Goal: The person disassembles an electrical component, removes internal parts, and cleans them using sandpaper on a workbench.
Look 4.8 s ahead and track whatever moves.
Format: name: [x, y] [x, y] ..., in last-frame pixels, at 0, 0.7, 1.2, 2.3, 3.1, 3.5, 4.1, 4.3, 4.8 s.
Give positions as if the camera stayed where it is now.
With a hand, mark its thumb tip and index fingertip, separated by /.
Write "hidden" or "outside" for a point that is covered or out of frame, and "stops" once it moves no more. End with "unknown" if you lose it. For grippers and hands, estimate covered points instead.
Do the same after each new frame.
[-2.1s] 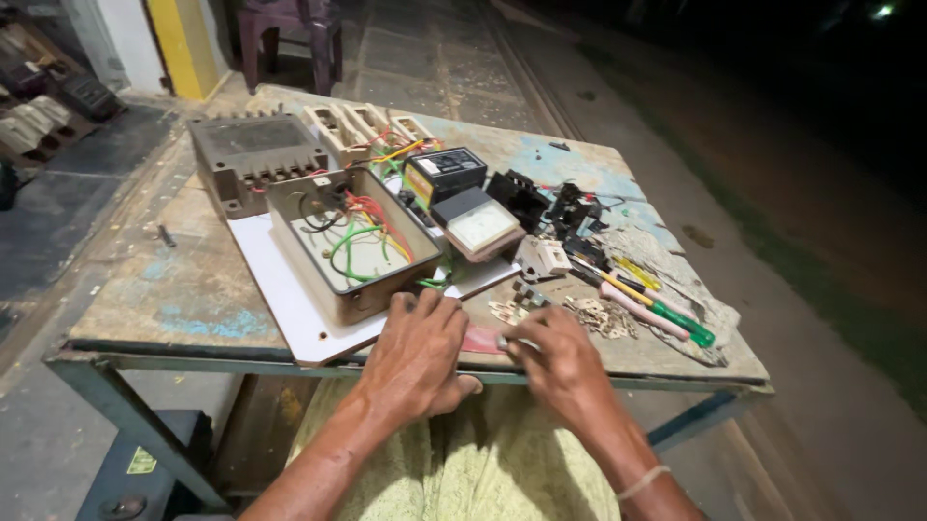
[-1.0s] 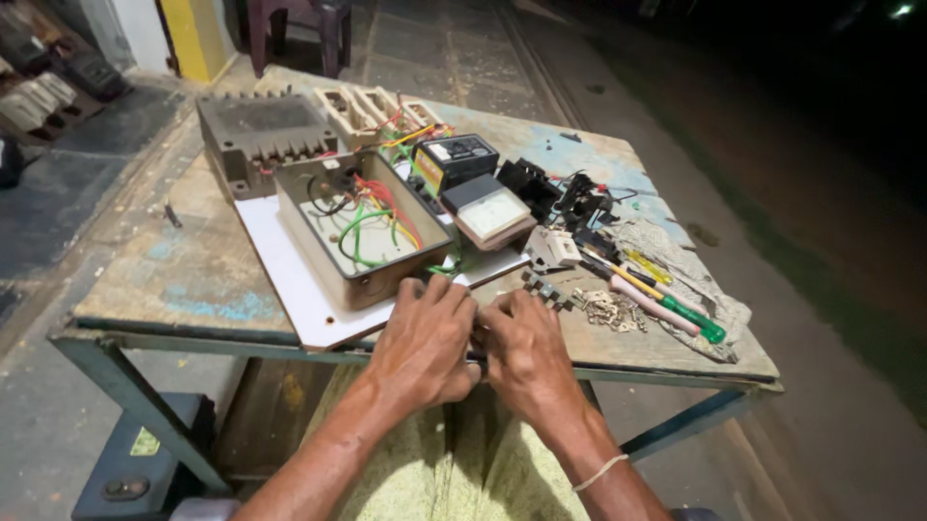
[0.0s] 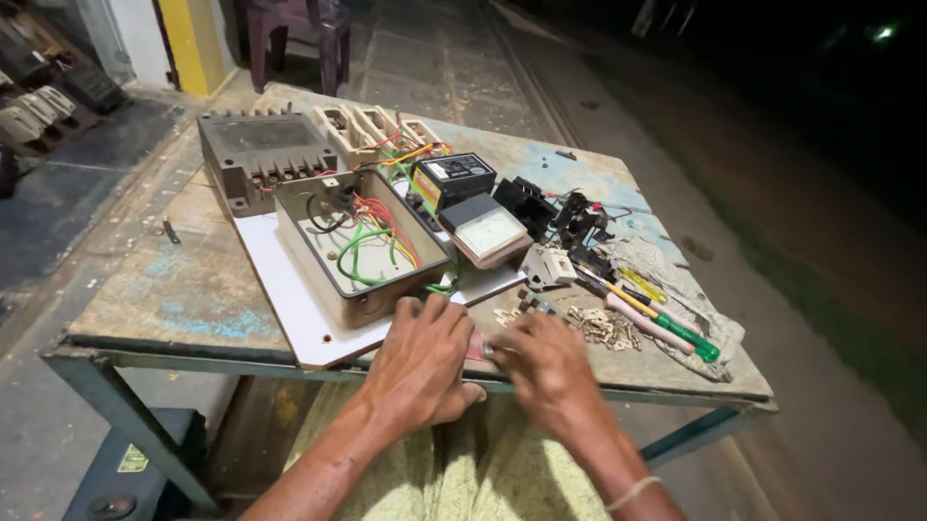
reddish-pink sandpaper piece: [475, 346] hidden hidden [478, 352] [473, 354] [470, 353] [524, 381] [486, 467] hidden
small metal contactor core: [491, 349] [479, 352] [479, 357] [509, 356] [495, 358] [486, 360] [545, 365] [528, 358] [530, 356]
left hand: [478, 395]/[462, 337] [474, 392]/[462, 339] [473, 400]/[458, 347] [473, 401]/[454, 346] [474, 400]/[458, 344] [477, 404]/[461, 349] [481, 366]/[467, 341] [485, 373]/[489, 344] [491, 447]/[504, 436]
right hand: [497, 352]/[496, 343] [490, 356]/[482, 343] [479, 361]/[475, 346] [507, 361]/[502, 349] [506, 364]/[497, 348] [495, 370]/[489, 359] [534, 377]/[535, 356] [532, 370]/[535, 350] [534, 370]/[536, 347]

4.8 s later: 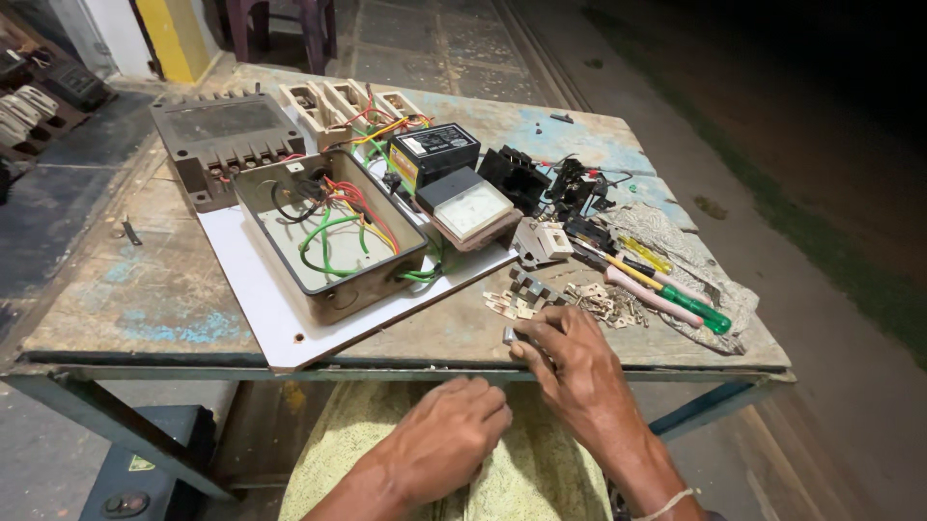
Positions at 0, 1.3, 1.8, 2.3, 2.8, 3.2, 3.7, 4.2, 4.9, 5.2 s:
reddish-pink sandpaper piece: hidden [482, 326] [468, 348] hidden hidden hidden [459, 333] [459, 339] stops
small metal contactor core: [516, 337] [530, 341] [492, 338] [482, 335] [462, 334] [462, 334] [483, 336] [488, 339] [475, 335] [463, 329]
left hand: [480, 432]/[494, 420] [476, 355]/[476, 332] [447, 348]/[481, 278] [454, 340]/[463, 276] [450, 344]/[452, 275] [458, 355]/[453, 275] [440, 345]/[455, 276] [445, 349]/[479, 290] [430, 341]/[445, 262] [428, 342]/[445, 263]
right hand: [520, 352]/[522, 327] [532, 354]/[526, 323] [493, 350]/[486, 320] [476, 341]/[477, 326] [473, 344]/[470, 327] [468, 345]/[465, 328] [488, 343]/[483, 320] [488, 350]/[488, 327] [479, 339]/[479, 323] [467, 340]/[472, 326]

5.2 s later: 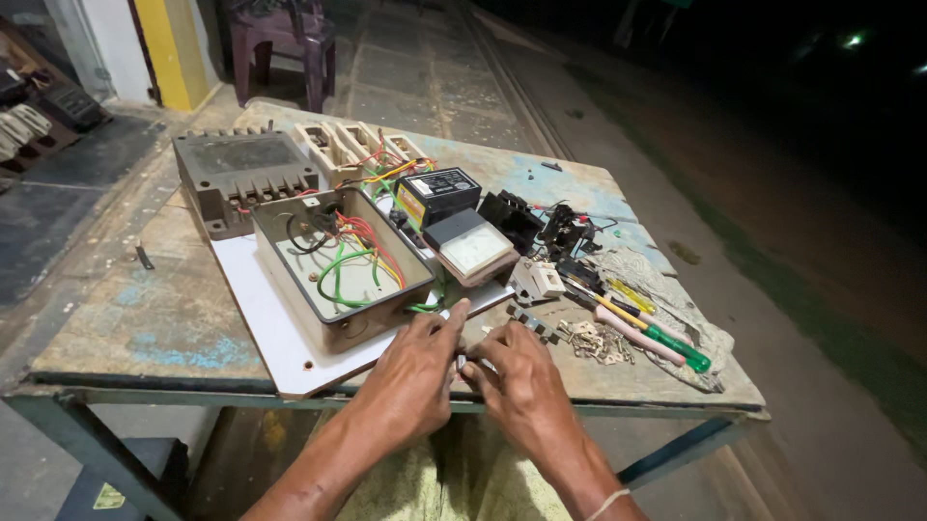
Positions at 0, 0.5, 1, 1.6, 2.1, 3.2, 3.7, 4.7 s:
small metal contactor core: [468, 363] [465, 364] [491, 371] [491, 367] [470, 369] [495, 363] [476, 365] [456, 375]
left hand: [435, 374]/[455, 299] [445, 401]/[455, 303] [459, 413]/[458, 305] [465, 410]/[467, 302] [465, 409]/[469, 303] [464, 406]/[463, 301] [459, 407]/[456, 301] [445, 399]/[455, 305]
right hand: [472, 374]/[476, 361] [470, 375]/[473, 359] [489, 374]/[488, 361] [488, 371]/[490, 359] [476, 380]/[475, 363] [488, 370]/[493, 360] [470, 372]/[472, 358] [459, 386]/[457, 367]

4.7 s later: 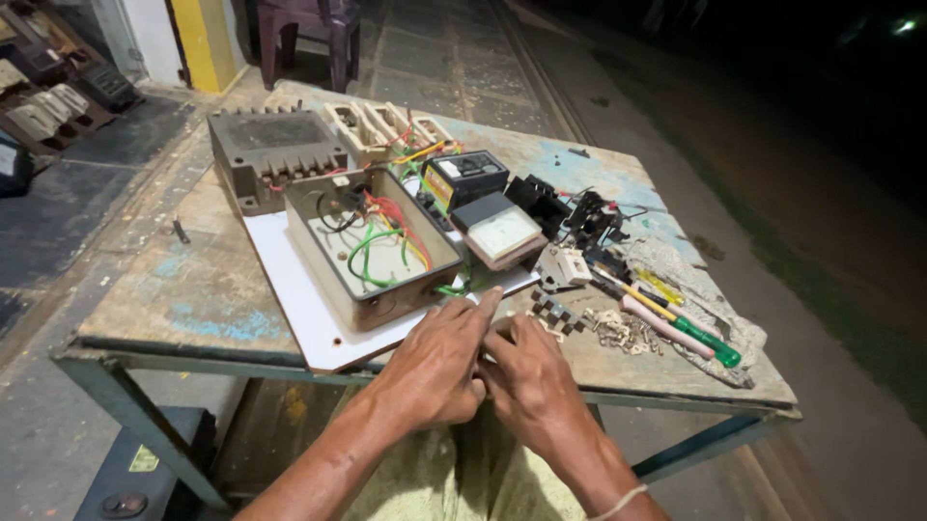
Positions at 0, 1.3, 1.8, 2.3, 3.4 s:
small metal contactor core: [485, 359] [492, 359] [497, 357] [518, 353] [488, 357]
right hand: [488, 371]/[487, 351] [494, 365]/[494, 350] [505, 365]/[503, 350] [519, 365]/[520, 347] [488, 364]/[489, 346]

